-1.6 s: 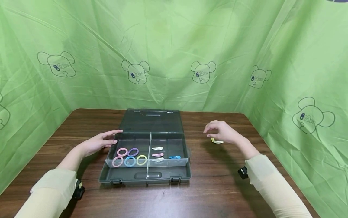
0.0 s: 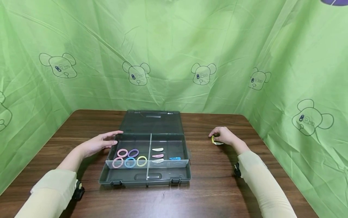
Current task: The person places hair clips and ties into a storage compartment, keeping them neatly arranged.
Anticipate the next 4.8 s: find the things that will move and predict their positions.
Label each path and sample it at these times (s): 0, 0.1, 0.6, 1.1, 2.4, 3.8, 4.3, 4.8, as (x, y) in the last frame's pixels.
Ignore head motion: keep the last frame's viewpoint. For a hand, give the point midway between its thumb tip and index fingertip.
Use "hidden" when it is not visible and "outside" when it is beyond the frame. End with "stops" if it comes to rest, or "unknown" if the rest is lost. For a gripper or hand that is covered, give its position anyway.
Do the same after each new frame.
yellow hair clip: (213, 139) (213, 139) (213, 140) (213, 141) (204, 130) (177, 140) (173, 147) (172, 152)
right hand: (212, 138) (212, 138) (213, 140) (214, 140) (206, 130) (178, 140) (174, 147) (173, 152)

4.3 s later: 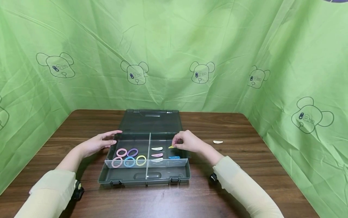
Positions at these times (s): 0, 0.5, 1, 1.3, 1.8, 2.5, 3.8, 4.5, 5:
right hand: (173, 147) (172, 152) (173, 153) (172, 154) (171, 152) (182, 143) (217, 140) (214, 143) (215, 144)

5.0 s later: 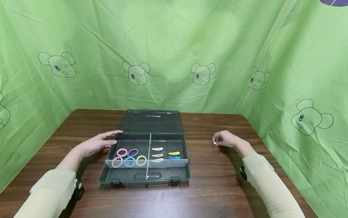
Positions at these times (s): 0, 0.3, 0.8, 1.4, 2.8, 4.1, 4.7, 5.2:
white hair clip: (215, 143) (217, 143) (221, 144) (219, 142) (191, 137) (176, 148) (173, 148) (173, 148)
right hand: (215, 144) (216, 144) (216, 144) (214, 139) (184, 135) (168, 149) stops

